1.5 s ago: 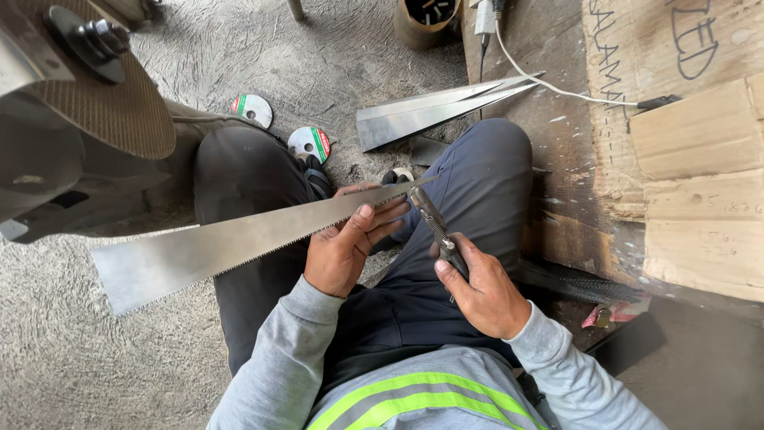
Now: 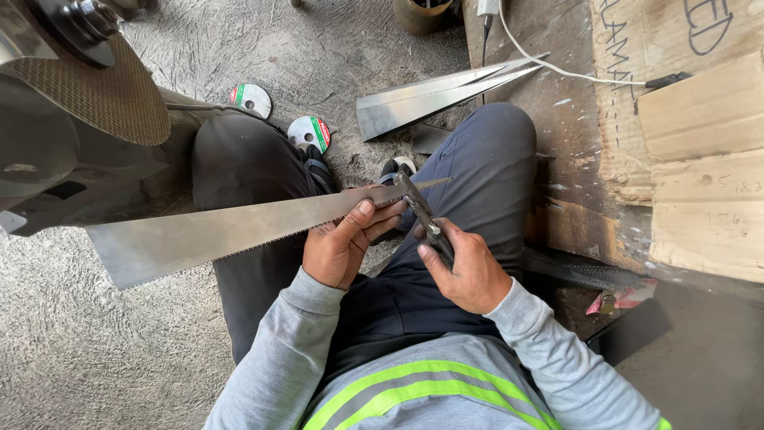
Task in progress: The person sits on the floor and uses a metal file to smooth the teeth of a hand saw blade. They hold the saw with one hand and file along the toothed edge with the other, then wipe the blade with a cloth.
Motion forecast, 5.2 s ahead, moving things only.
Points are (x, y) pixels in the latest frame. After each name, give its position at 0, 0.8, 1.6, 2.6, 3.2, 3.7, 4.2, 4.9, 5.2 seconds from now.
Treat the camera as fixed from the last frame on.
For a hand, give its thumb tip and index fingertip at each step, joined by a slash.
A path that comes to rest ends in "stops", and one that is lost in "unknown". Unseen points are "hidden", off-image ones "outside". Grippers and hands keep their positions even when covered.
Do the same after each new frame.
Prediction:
tapered steel saw blade: (239, 229) (247, 227) (246, 223) (253, 221) (271, 209) (271, 207) (279, 203) stops
left hand: (363, 203)/(380, 189) (362, 202)/(383, 187) (358, 197)/(376, 182) (368, 196)/(381, 182) (371, 192)/(389, 182) stops
right hand: (415, 243)/(415, 225) (421, 238)/(418, 219) (417, 237)/(417, 226) (412, 242)/(409, 226) (424, 233)/(422, 221) (420, 228)/(419, 212) (423, 232)/(421, 216) (417, 230)/(417, 219) (414, 230)/(412, 217)

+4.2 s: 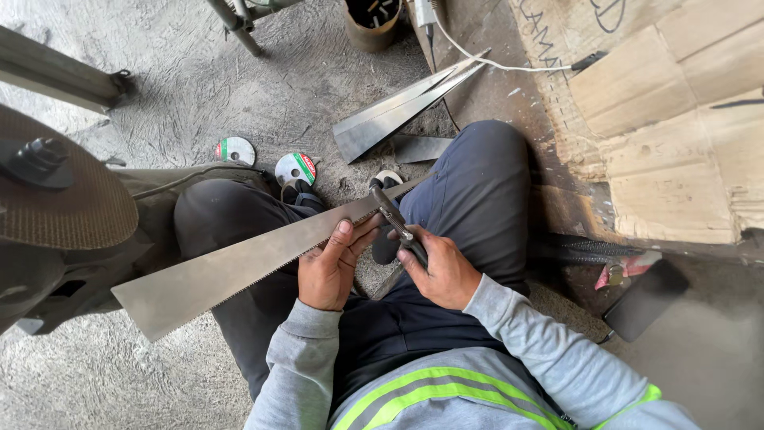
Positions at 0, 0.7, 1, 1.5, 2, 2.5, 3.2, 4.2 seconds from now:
tapered steel saw blade: (257, 257) (259, 256) (257, 255) (258, 254) (257, 257) (261, 253) (263, 253) (289, 245)

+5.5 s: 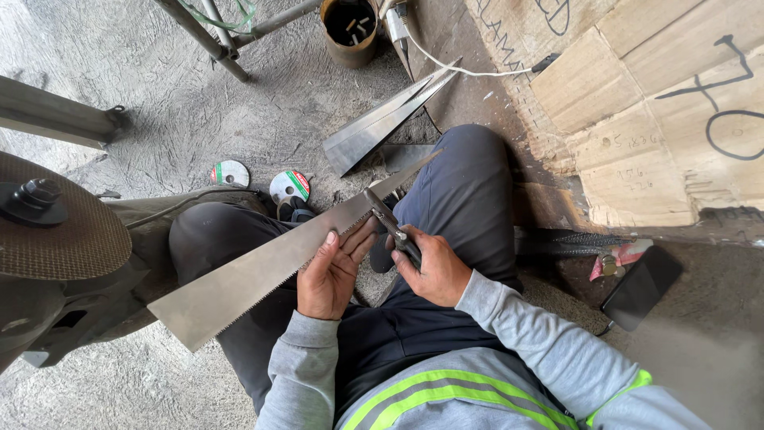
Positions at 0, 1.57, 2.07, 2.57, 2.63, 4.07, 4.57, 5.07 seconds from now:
tapered steel saw blade: (281, 258) hidden (354, 189) (280, 243) (286, 243) (292, 244) (317, 230) (302, 231)
plier-like metal saw tooth tool: (394, 229) hidden hidden (399, 225) (402, 225) (401, 228) (400, 229) (415, 220)

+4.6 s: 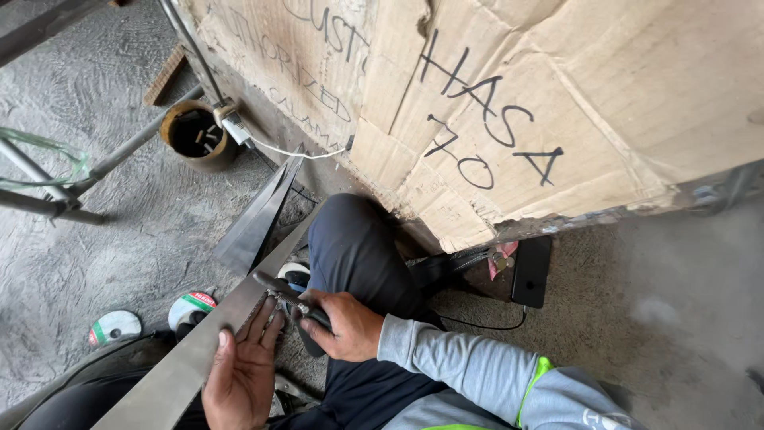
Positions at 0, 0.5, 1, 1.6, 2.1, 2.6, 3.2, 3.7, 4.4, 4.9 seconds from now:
tapered steel saw blade: (209, 340) (191, 349) (196, 342) (191, 348) (187, 361) (193, 353) (196, 349) (198, 347) (199, 347) (201, 337)
plier-like metal saw tooth tool: (296, 301) (307, 287) (307, 288) (309, 289) (310, 291) (310, 293) (306, 291) (308, 295) (306, 295) (302, 296)
left hand: (226, 330)/(241, 296) (242, 311)/(254, 283) (245, 310)/(253, 283) (241, 310)/(256, 284) (244, 313)/(258, 285) (245, 313)/(258, 287) (244, 316)/(253, 288) (248, 316)/(254, 289) (243, 315)/(252, 290) (233, 321)/(242, 291)
right hand: (303, 326)/(301, 317) (308, 312)/(307, 304) (310, 312)/(306, 299) (310, 311)/(310, 307) (313, 313)/(311, 305) (312, 315)/(310, 308) (309, 317)/(311, 309) (311, 318)/(311, 311) (311, 317)/(310, 307) (306, 321)/(307, 314)

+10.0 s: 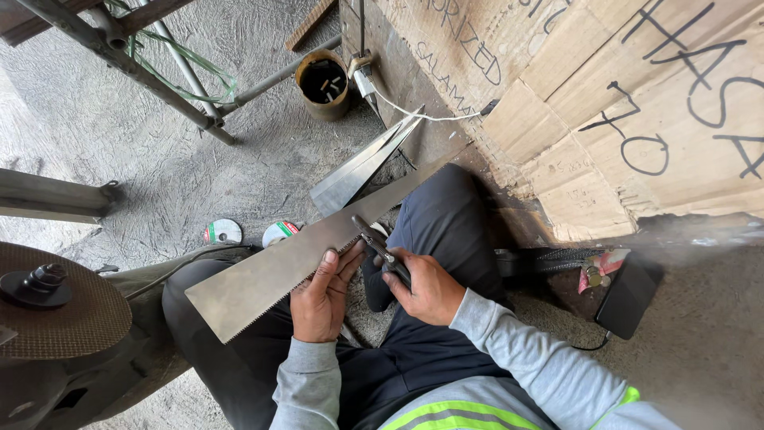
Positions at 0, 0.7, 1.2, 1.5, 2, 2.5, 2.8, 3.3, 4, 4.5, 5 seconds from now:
tapered steel saw blade: (301, 256) (297, 255) (300, 253) (305, 251) (307, 252) (309, 251) (321, 249) (297, 262) (304, 245) (297, 255) (303, 250)
plier-like metal saw tooth tool: (383, 252) (379, 256) (379, 256) (378, 256) (378, 258) (377, 258) (386, 262) (380, 267) (375, 262) (367, 270) (371, 267)
left hand: (327, 254)/(336, 236) (322, 257)/(331, 242) (320, 257)/(330, 243) (322, 256)/(330, 243) (323, 256)/(330, 244) (347, 270)/(353, 268) (403, 262)/(393, 250) (409, 213)/(396, 194) (314, 286)/(322, 260) (305, 269)/(317, 250) (305, 267)/(319, 246)
right hand: (385, 275)/(384, 264) (382, 279)/(382, 269) (382, 278)/(381, 270) (381, 279)/(378, 267) (380, 282)/(378, 271) (381, 282)/(379, 275) (379, 288)/(378, 275) (378, 292)/(374, 288) (372, 294)/(367, 289) stops

